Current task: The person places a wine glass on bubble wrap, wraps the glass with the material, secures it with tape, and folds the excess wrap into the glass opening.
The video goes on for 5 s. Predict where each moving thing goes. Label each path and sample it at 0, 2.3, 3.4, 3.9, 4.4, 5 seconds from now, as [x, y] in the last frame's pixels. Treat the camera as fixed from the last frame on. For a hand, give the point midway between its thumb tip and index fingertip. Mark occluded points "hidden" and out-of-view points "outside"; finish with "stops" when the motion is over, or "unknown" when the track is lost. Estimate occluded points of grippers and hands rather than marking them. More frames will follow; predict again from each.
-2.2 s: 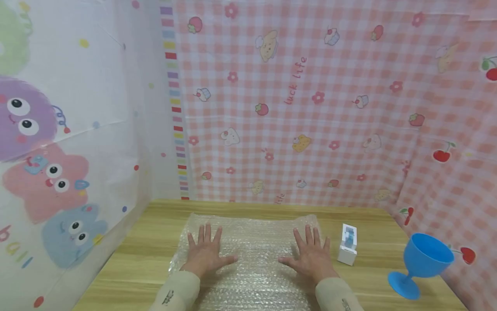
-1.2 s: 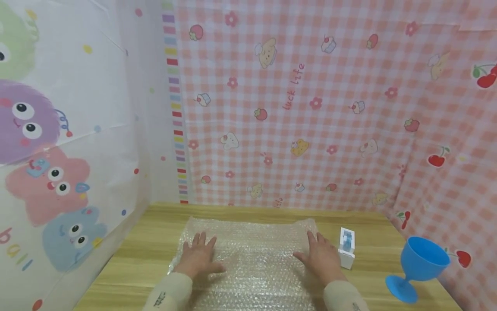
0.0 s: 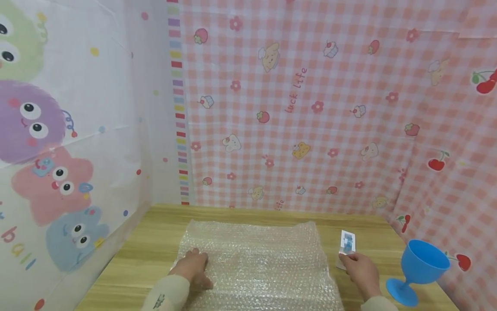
blue plastic wine glass: [419, 270] [409, 258] [351, 235] [329, 242] [319, 253] [313, 263]
right hand: [336, 252] [392, 271] [339, 245] [320, 256] [315, 271] [310, 280]

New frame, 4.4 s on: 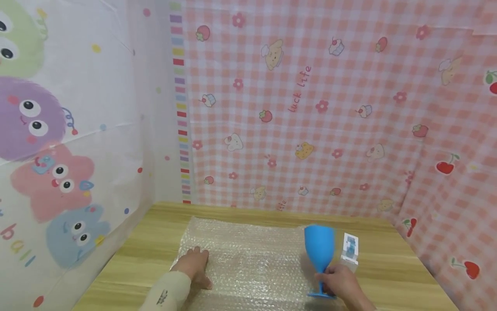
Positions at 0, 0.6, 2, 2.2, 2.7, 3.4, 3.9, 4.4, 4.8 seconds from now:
blue plastic wine glass: [320, 257] [313, 267] [311, 272] [311, 271] [312, 271] [313, 271] [312, 271] [309, 271] [306, 272]
right hand: [316, 274] [311, 283] [310, 286] [310, 286] [309, 287] [325, 274] [324, 274] [319, 266] [313, 262]

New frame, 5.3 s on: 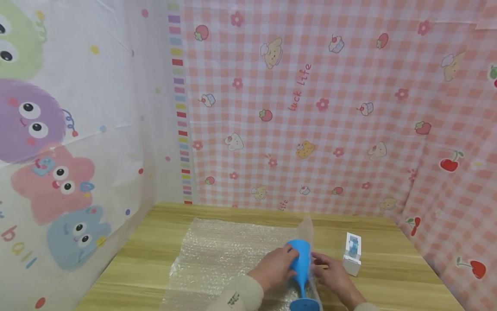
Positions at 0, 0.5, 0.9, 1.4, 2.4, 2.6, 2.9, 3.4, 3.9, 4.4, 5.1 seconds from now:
blue plastic wine glass: [301, 270] [292, 270] [289, 270] [288, 269] [279, 267] [280, 267] [278, 267] [276, 267] [274, 267] stops
clear bubble wrap sheet: [247, 269] [243, 267] [241, 267] [239, 265] [236, 262] [238, 262] [237, 262] stops
left hand: [294, 261] [292, 250] [288, 253] [283, 253] [276, 250] [276, 250] [273, 248] [271, 248] stops
right hand: [308, 255] [296, 250] [290, 253] [285, 257] [277, 255] [277, 256] [277, 252] [275, 252] [276, 249] stops

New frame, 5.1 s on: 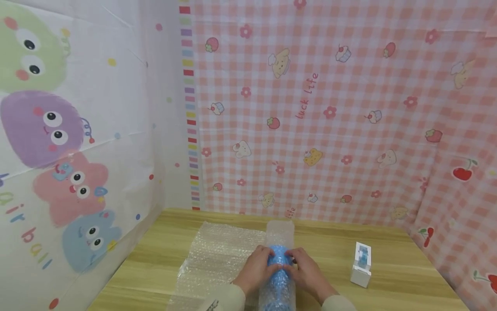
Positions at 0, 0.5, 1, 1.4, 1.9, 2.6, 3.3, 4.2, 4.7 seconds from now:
clear bubble wrap sheet: [240, 268] [238, 267] [238, 266] [241, 266] [243, 266] [245, 265] [243, 263] [246, 260] [249, 260]
left hand: [275, 256] [270, 255] [267, 253] [266, 256] [266, 256] [265, 255] [261, 256] stops

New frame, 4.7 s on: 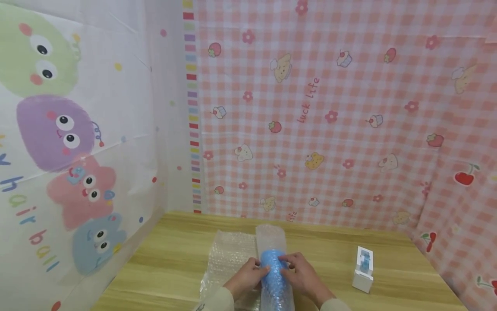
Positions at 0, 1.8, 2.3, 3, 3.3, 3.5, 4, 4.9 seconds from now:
blue plastic wine glass: [275, 278] [276, 278] [273, 278] [271, 279] [272, 278] [272, 279] [269, 278] [263, 278]
clear bubble wrap sheet: [250, 263] [262, 266] [261, 266] [261, 267] [261, 267] [262, 268] [261, 268] [257, 267]
right hand: [277, 259] [276, 260] [273, 260] [273, 259] [274, 260] [276, 259] [271, 261] [266, 260]

